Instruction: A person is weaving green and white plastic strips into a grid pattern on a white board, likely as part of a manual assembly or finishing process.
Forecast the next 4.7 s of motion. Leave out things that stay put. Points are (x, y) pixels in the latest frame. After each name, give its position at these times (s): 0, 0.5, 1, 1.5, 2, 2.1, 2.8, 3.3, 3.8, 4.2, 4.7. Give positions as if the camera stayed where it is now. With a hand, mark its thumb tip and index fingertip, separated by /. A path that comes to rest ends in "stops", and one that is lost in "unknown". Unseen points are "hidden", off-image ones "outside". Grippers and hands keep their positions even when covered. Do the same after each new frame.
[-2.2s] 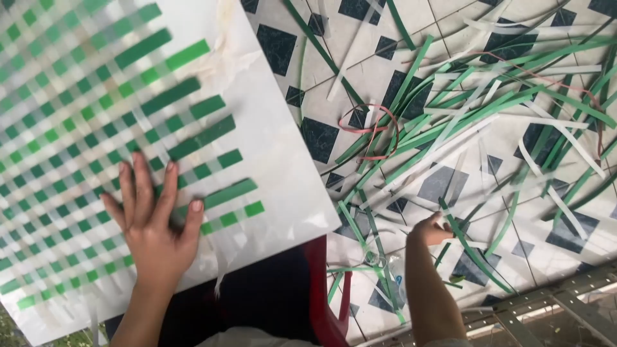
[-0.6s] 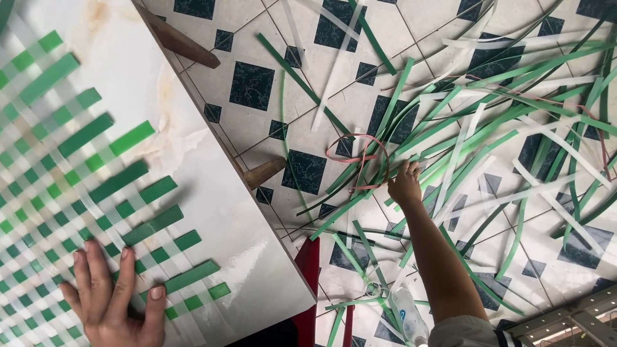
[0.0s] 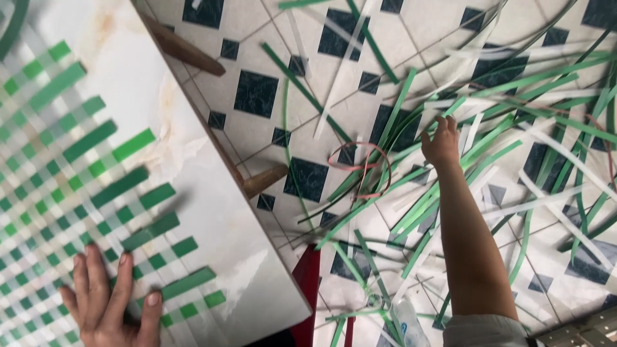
translucent white plastic strip: (461, 102) (453, 74) (464, 145) (536, 239) outside outside (12, 275) (13, 266) outside outside outside
right hand: (423, 131)/(436, 115) (414, 119)/(420, 105) (424, 186)/(445, 184) outside (101, 332)/(110, 300) (119, 318)/(122, 282) (140, 298)/(137, 283) (156, 287)/(158, 275) outside/(124, 338) (502, 300)/(494, 305) (403, 286)/(399, 280)

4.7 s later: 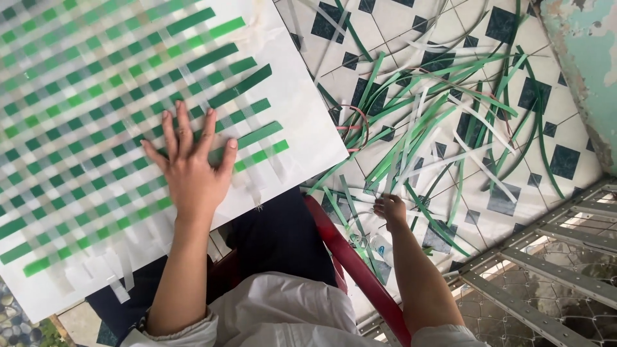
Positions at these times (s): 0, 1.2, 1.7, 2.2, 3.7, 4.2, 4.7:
long white plastic strip: (445, 48) (445, 48) (445, 48) (445, 48) (445, 48) (445, 48) (403, 49)
curved white plastic strip: hidden hidden (422, 97) (429, 62) hidden hidden hidden
right hand: (385, 196)/(381, 195) (378, 193)/(371, 195) (407, 149)/(411, 138) (434, 85)/(430, 74) (401, 79)/(405, 70) (388, 44)/(403, 44) (381, 50)/(395, 30)

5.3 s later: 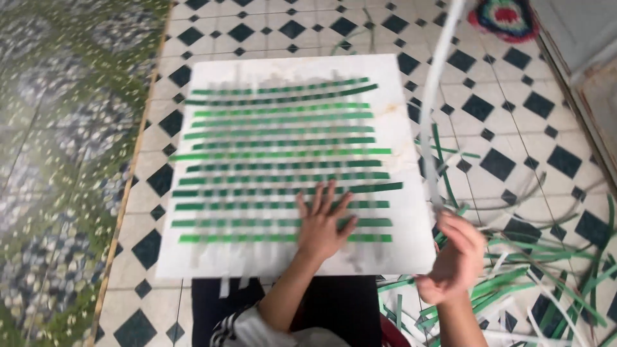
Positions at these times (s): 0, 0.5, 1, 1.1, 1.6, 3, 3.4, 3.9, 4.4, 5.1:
long white plastic strip: (430, 106) (350, 132) (357, 148) (357, 147) (364, 139) (373, 172) (367, 164) (369, 174) (410, 248) (399, 255)
left hand: (358, 219)/(352, 192) (347, 210)/(346, 188) (337, 213)/(344, 191) (337, 213)/(344, 191) (336, 213)/(344, 192) (370, 141)/(365, 118) (366, 138)/(366, 119) (325, 119)/(340, 113) (344, 236)/(368, 227) (346, 224)/(353, 222)
right hand: (424, 280)/(444, 225) (329, 233)/(338, 201) (360, 235)/(358, 234) (376, 226)/(370, 234) (363, 211)/(371, 200) (364, 228)/(369, 223) (362, 229)/(366, 223) (405, 302)/(410, 290) (431, 311)/(461, 276) (399, 304)/(392, 278)

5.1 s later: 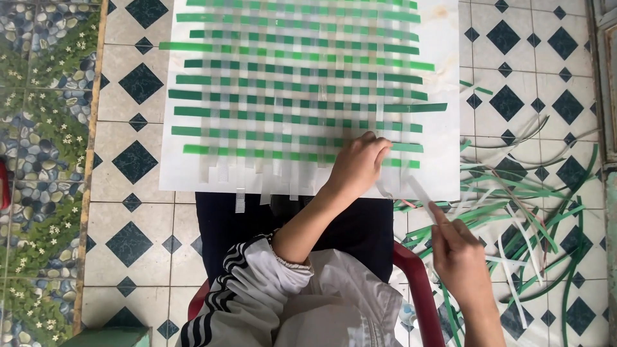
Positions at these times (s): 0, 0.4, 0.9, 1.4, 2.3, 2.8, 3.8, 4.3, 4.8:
long white plastic strip: (416, 187) (400, 194) (401, 193) (397, 194) (395, 195) (389, 195) (391, 174) (395, 184) (400, 182)
left hand: (383, 150)/(390, 148) (389, 171)/(389, 159) (392, 172)/(390, 159) (392, 181)/(391, 159) (392, 175)/(393, 160) (386, 155)/(390, 156) (383, 164)/(387, 167) (389, 165)/(390, 157) (396, 165)/(394, 141)
right hand: (437, 230)/(433, 205) (409, 224)/(404, 200) (401, 210)/(401, 189) (396, 207)/(398, 187) (391, 207)/(397, 191) (387, 206)/(392, 191) (389, 180)/(390, 172) unknown

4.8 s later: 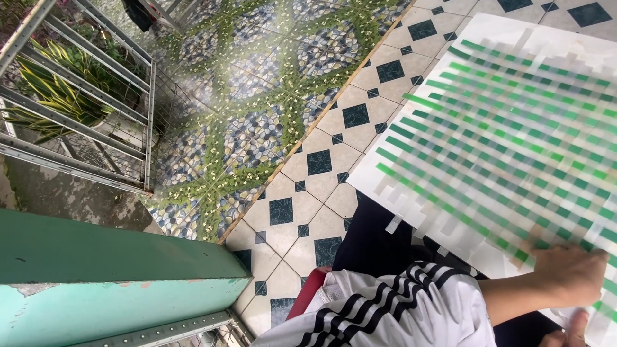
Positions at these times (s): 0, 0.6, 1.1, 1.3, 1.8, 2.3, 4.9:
long white plastic strip: (580, 313) (578, 320) (565, 342) (559, 346) outside (564, 345) (594, 306)
left hand: (586, 289)/(596, 266) (576, 273)/(599, 258) (589, 286)/(595, 272) (591, 288)/(602, 271) (605, 294)/(606, 262) (598, 281)/(605, 244) (607, 283)/(615, 254)

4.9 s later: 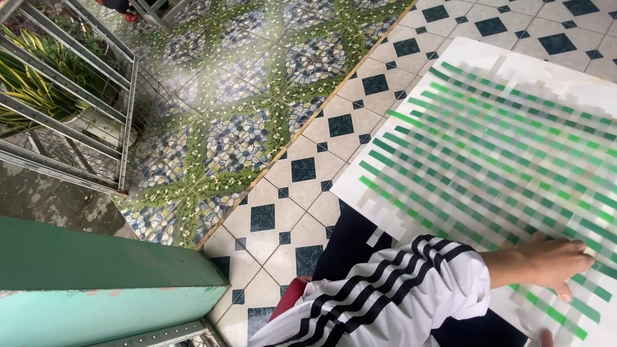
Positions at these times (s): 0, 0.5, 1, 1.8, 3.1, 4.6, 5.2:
long white plastic strip: (551, 323) (547, 321) (539, 331) outside stops
left hand: (563, 301)/(570, 274) (562, 306)/(579, 261) (552, 298)/(564, 272) (556, 300)/(578, 243) (576, 293)/(575, 261) (582, 286)/(583, 254) (577, 285)/(579, 253)

